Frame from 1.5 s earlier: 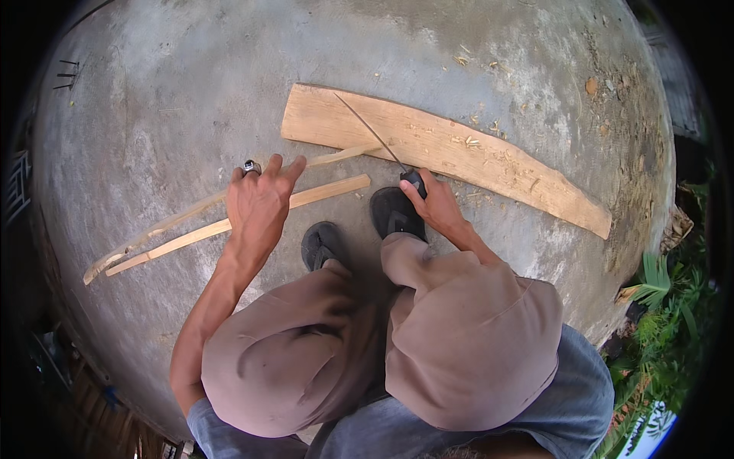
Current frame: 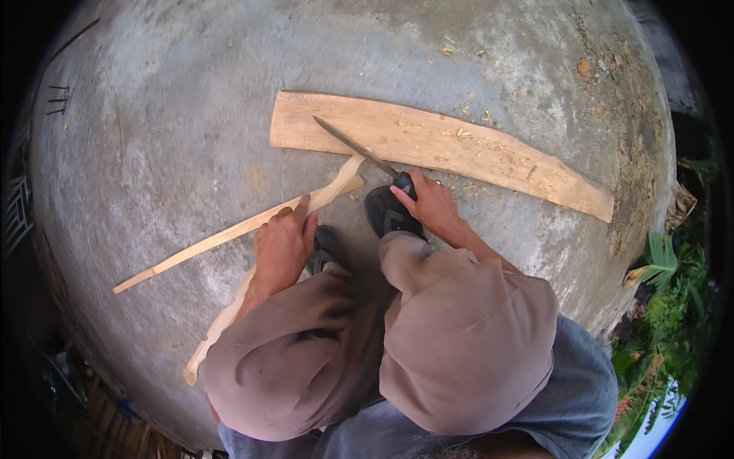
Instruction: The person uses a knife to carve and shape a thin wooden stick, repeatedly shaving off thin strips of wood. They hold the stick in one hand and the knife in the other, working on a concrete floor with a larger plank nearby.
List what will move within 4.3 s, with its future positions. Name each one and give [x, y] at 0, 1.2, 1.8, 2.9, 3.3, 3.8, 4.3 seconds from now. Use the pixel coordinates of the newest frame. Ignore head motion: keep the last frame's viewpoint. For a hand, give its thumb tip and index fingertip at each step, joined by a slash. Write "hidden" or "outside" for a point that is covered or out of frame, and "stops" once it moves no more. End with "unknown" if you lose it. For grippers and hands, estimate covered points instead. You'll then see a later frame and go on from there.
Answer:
wavy carved wooden stick: [271, 252] [269, 259] [269, 252] [295, 230] [291, 252] [280, 249] [280, 244]
black-handled knife: [373, 160] [360, 171] [372, 161] [413, 150] [378, 156] [359, 164] [379, 152]
left hand: [313, 217]/[304, 199] [313, 217]/[305, 201] [314, 218]/[307, 201] [305, 208]/[308, 222] [313, 207]/[312, 236] [311, 199]/[306, 231] [307, 196]/[304, 224]
right hand: [393, 192]/[411, 178] [388, 205]/[405, 188] [395, 201]/[411, 186] [415, 183]/[419, 190] [390, 192]/[408, 181] [386, 198]/[402, 181] [397, 184]/[413, 174]

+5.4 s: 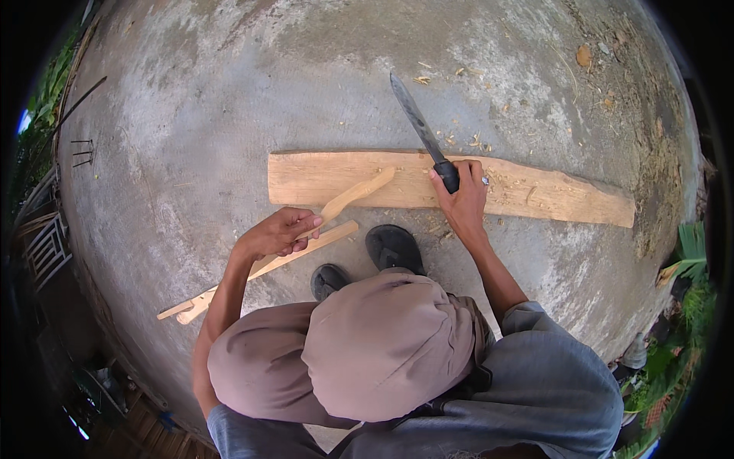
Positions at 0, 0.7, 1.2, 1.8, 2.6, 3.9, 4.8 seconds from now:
wavy carved wooden stick: [281, 244] [264, 242] [270, 254] [283, 255] [285, 259] [234, 175] [336, 161]
black-handled knife: [430, 141] [412, 180] [403, 178] [406, 188] [403, 186] [458, 179] [458, 179]
left hand: [323, 217]/[312, 239] [324, 220]/[310, 219] [328, 228]/[311, 232] [329, 232]/[314, 238] [330, 233]/[314, 238] [188, 141]/[206, 135] [232, 272]/[225, 273]
right hand: [431, 176]/[451, 167] [418, 215]/[430, 216] [406, 219]/[423, 213] [410, 223]/[425, 215] [409, 223]/[423, 215] [388, 189]/[397, 169] [367, 206]/[360, 217]

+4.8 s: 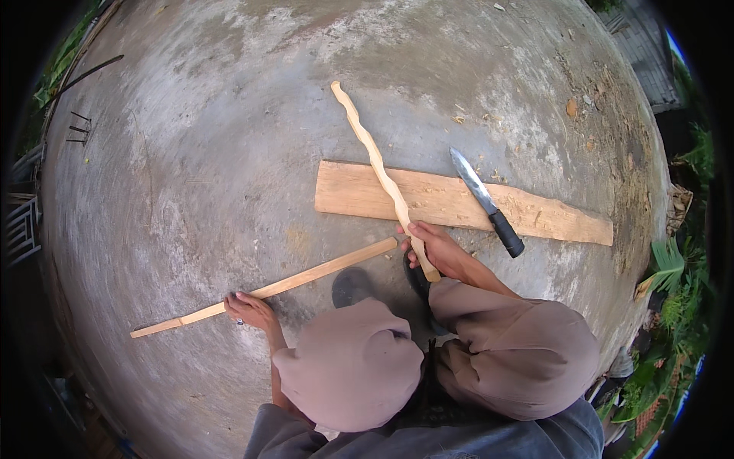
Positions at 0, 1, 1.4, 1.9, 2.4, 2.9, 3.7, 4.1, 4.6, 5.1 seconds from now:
wavy carved wooden stick: [384, 178] [534, 248] [541, 237] [549, 222] [551, 219] [548, 228] [540, 187] [488, 177] [452, 173] [446, 162]
black-handled knife: [486, 202] [486, 202] [486, 202] [486, 202] [486, 202] [486, 202] [486, 202] [486, 202] [486, 202] [515, 221]
left hand: [239, 289]/[227, 291] [238, 285]/[225, 283] [239, 274]/[225, 270] [377, 236]/[375, 214] [430, 213]/[432, 186] [428, 212]/[430, 184] [431, 209]/[429, 183] [419, 156]/[427, 134] [371, 195]/[363, 188] [358, 185]/[356, 179]
right hand: [412, 221]/[400, 234] [516, 275]/[503, 282] [527, 261]/[510, 257] [522, 264]/[505, 269] [521, 260]/[504, 267] [527, 249]/[520, 243] [535, 248]/[531, 253] [533, 223]/[542, 226] [518, 208]/[532, 195] [516, 253]/[515, 255]

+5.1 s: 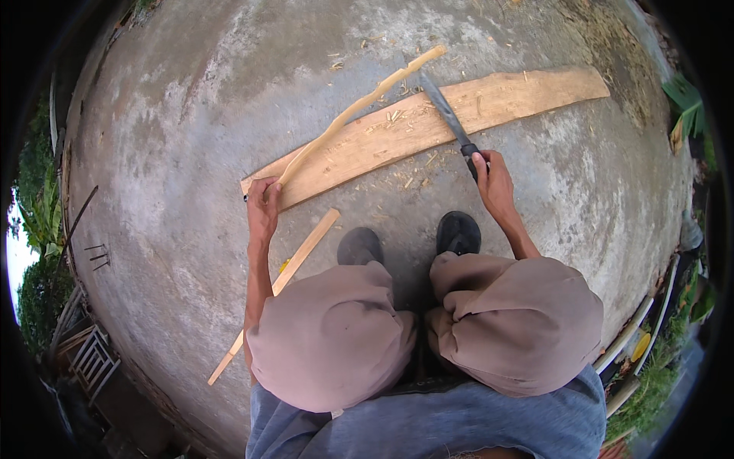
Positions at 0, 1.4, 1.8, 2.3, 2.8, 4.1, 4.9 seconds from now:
wavy carved wooden stick: [347, 114] [377, 135] [372, 149] [354, 176] [397, 101] [347, 182] [338, 184]
black-handled knife: [454, 124] [501, 140] [498, 147] [498, 147] [498, 147] [472, 131] [438, 129]
left hand: [279, 186]/[277, 181] [299, 184]/[289, 174] [293, 179]/[283, 173] [297, 187]/[277, 184] [309, 143]/[301, 133] [294, 239]/[293, 253] [279, 219]/[286, 213]
right hand: [474, 157]/[480, 158] [487, 166]/[502, 165] [465, 145]/[477, 133] [447, 174]/[461, 178] [435, 171]/[435, 201] [470, 170]/[483, 152] [439, 166]/[450, 151]

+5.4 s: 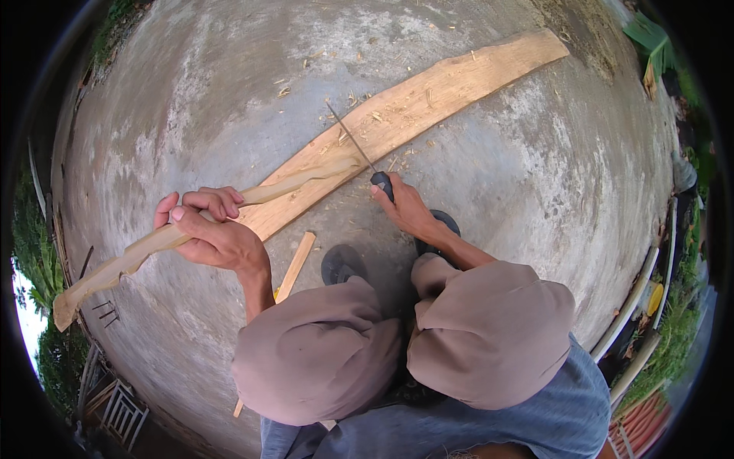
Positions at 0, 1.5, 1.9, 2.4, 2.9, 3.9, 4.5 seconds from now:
wavy carved wooden stick: [216, 211] [225, 238] [225, 234] [226, 235] [223, 230] stops
black-handled knife: [364, 156] [307, 202] [342, 170] [323, 190] [352, 166] [360, 163] [363, 164]
left hand: [174, 210]/[175, 192] [194, 228]/[188, 218] [192, 225]/[187, 216] [192, 222]/[186, 214] [190, 225]/[186, 217] [193, 219]/[188, 212] [186, 224]/[181, 214]
right hand: [373, 191]/[384, 184] [346, 225]/[357, 210] [355, 209]/[368, 203] [353, 216]/[366, 208] [360, 207]/[374, 202] [366, 197]/[381, 195] [365, 196]/[377, 196]

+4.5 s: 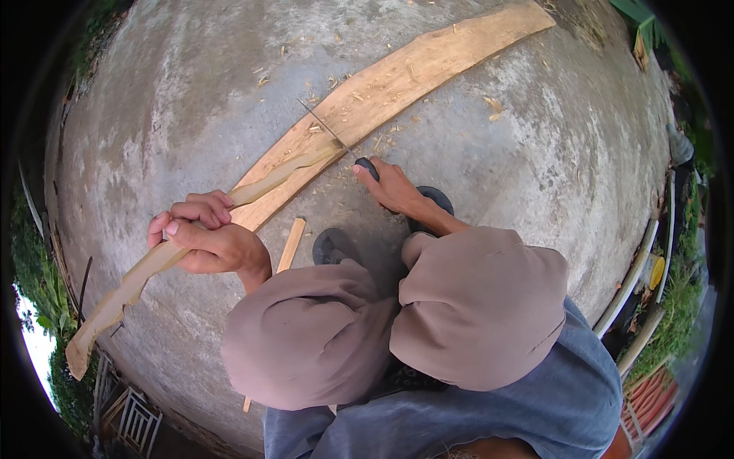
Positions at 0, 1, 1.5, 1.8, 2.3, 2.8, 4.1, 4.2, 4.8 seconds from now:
wavy carved wooden stick: [202, 226] [202, 224] [205, 231] [201, 226] [203, 219] [199, 230] [190, 216] [189, 215] [195, 230]
black-handled knife: [343, 146] [344, 148] [297, 193] [311, 173] [333, 149] [318, 160] [314, 170] [320, 164] [316, 160]
left hand: [164, 226]/[159, 217] [146, 223]/[165, 204] [146, 234]/[182, 207] [143, 232]/[177, 204] [145, 226]/[182, 202] [146, 234]/[178, 211] [158, 206]/[162, 200] [157, 204]/[162, 198] [145, 232]/[163, 202]
right hand: [348, 179]/[362, 177] [345, 180]/[359, 184] [335, 210]/[346, 194] [335, 204]/[348, 191] [343, 185]/[359, 182] [340, 189]/[353, 187] [339, 197]/[355, 189] [343, 189]/[359, 185] [338, 185]/[354, 182]

